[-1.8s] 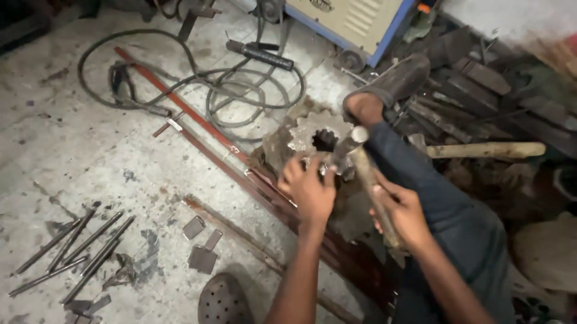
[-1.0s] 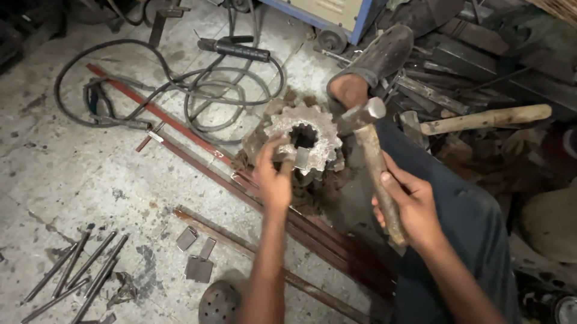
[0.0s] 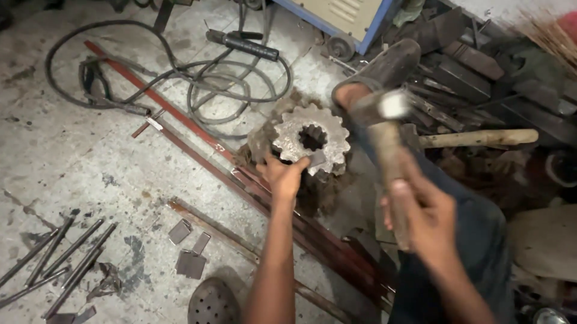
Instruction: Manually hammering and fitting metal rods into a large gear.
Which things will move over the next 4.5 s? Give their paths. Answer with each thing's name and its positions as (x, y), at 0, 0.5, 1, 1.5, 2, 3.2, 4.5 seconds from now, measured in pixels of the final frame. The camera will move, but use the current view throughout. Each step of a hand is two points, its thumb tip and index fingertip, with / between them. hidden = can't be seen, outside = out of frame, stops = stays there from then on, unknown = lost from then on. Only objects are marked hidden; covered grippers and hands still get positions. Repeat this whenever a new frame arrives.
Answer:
wooden-handled hammer: (390, 157) (378, 159) (396, 168) (385, 153) (361, 179) (375, 176) (368, 178)
left hand: (308, 159)/(263, 144) (308, 159)/(262, 145) (310, 158)/(263, 145) (309, 158)/(265, 147) (309, 159)/(264, 146) (320, 172)/(313, 158) (315, 167)/(313, 158)
right hand: (396, 186)/(398, 161) (381, 190)/(381, 162) (392, 201)/(394, 171) (388, 183)/(389, 156) (374, 190)/(378, 163) (384, 189)/(380, 167) (375, 193)/(370, 170)

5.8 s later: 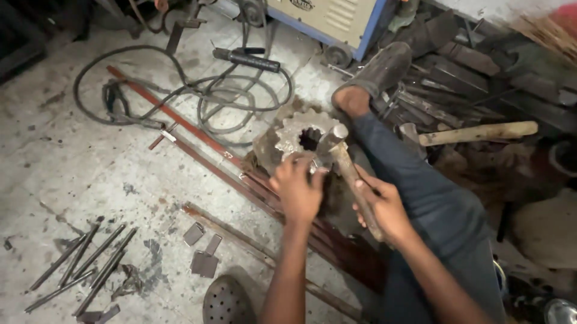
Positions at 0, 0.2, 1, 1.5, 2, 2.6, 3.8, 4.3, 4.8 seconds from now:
wooden-handled hammer: (350, 176) (353, 171) (333, 170) (331, 168) (333, 170) (328, 170) (394, 166) (379, 178) (365, 173)
small flat metal plate: (315, 167) (286, 194) (190, 287) hidden hidden hidden hidden hidden hidden
small flat metal plate: hidden hidden hidden hidden hidden (201, 281) (321, 163) (324, 161) (318, 154)
left hand: (310, 169)/(297, 157) (318, 178)/(312, 167) (193, 288)/(191, 282) (212, 281)/(197, 269) (213, 282)/(204, 276) (206, 278)/(203, 272) (315, 165)/(319, 157) (316, 170)/(323, 158) (291, 150)/(254, 145)
right hand: (358, 183)/(353, 168) (361, 176)/(355, 166) (350, 170)/(350, 160) (348, 171)/(344, 166) (347, 171)/(343, 167) (340, 183)/(334, 187) (392, 190)/(388, 180) (374, 192)/(371, 187) (363, 180)/(358, 174)

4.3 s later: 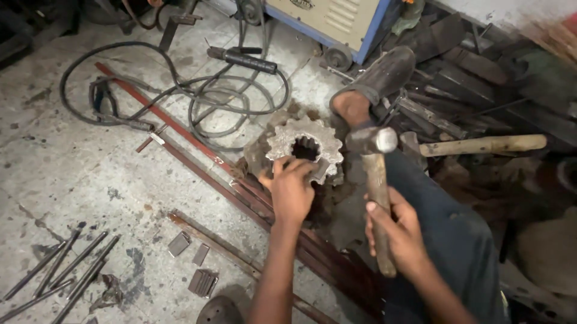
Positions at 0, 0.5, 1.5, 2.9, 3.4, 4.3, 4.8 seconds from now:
wooden-handled hammer: (378, 191) (363, 184) (379, 187) (422, 138) (365, 182) (354, 165) (366, 191)
small flat metal plate: (320, 168) (313, 161) (313, 161) (313, 161) (312, 163) (309, 161) (308, 157)
left hand: (311, 178)/(319, 166) (284, 156)/(245, 150) (267, 162)/(241, 153) (232, 177)/(220, 176) (301, 172)/(294, 157) (297, 160)/(256, 148) (295, 160)/(262, 142)
right hand: (372, 206)/(369, 199) (361, 192)/(356, 184) (374, 192)/(371, 179) (381, 174)/(379, 168) (360, 184)/(356, 175) (352, 180)/(354, 164) (359, 192)/(360, 186)

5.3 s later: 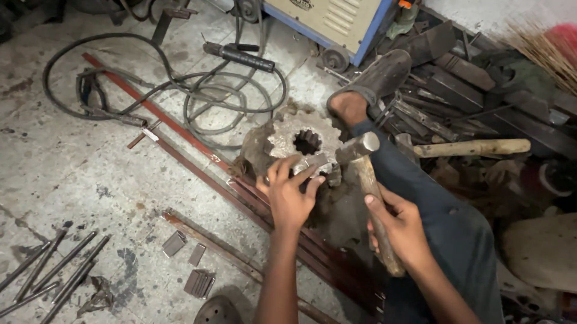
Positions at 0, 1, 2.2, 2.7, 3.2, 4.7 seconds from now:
wooden-handled hammer: (371, 193) (377, 177) (386, 181) (378, 187) (357, 191) (359, 198)
left hand: (319, 178)/(313, 167) (313, 166)/(259, 160) (320, 158)/(316, 155) (317, 168)/(316, 162) (312, 163)/(266, 144) (264, 156)/(248, 158)
right hand: (368, 199)/(364, 181) (371, 192)/(377, 179) (383, 188)/(384, 170) (374, 194)/(374, 176) (356, 199)/(360, 180) (355, 207)/(355, 192)

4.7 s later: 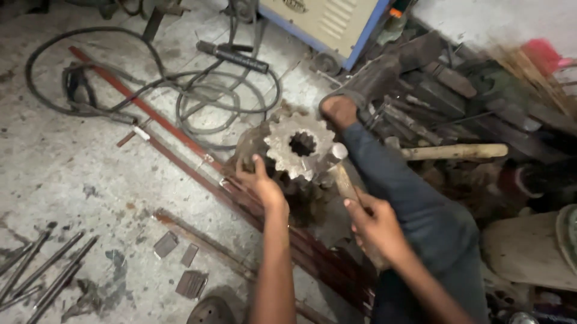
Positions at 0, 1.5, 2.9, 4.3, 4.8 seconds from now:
wooden-handled hammer: (352, 196) (376, 199) (370, 201) (339, 172) (360, 164)
small flat metal plate: (311, 163) (315, 174) (314, 174) (303, 168) (305, 170)
left hand: (258, 155)/(241, 157) (320, 178)/(317, 176) (318, 175)/(311, 175) (293, 170)/(260, 160) (295, 168)/(255, 162)
right hand: (349, 205)/(347, 190) (377, 200)/(365, 191) (372, 203)/(369, 194) (340, 188)/(343, 168) (353, 180)/(358, 160)

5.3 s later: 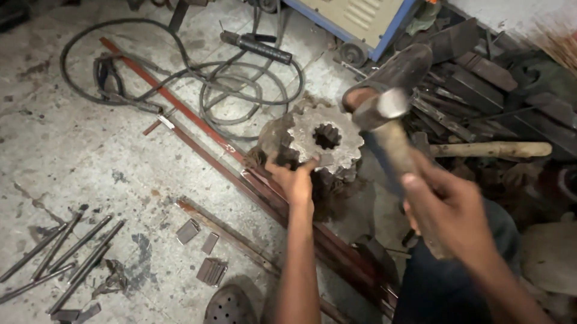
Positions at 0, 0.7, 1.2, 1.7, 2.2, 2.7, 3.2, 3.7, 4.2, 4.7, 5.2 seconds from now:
wooden-handled hammer: (403, 164) (415, 163) (388, 214) (360, 193) (345, 172) (350, 170) (359, 181) (395, 175) (391, 178) (361, 187) (366, 190)
small flat metal plate: (325, 160) hidden hidden (253, 259) (213, 282) hidden hidden hidden hidden hidden hidden
narrow flat metal plate: (210, 243) (210, 243) (210, 243) (210, 243) (210, 243) (211, 240) (314, 166) (321, 154) stops
left hand: (313, 157)/(276, 154) (282, 164)/(280, 167) (316, 263)/(309, 248) (256, 265)/(251, 255) (214, 283)/(208, 274) (217, 250)/(211, 244) (326, 168)/(317, 154) (319, 157)/(318, 151) stops
right hand: (408, 182)/(410, 160) (422, 181)/(406, 171) (387, 216)/(379, 207) (360, 206)/(363, 180) (346, 185)/(351, 161) (352, 185)/(355, 162) (363, 188)/(361, 171) (399, 192)/(395, 163) (392, 198)/(391, 170) (373, 195)/(373, 169) (374, 195)/(371, 179)

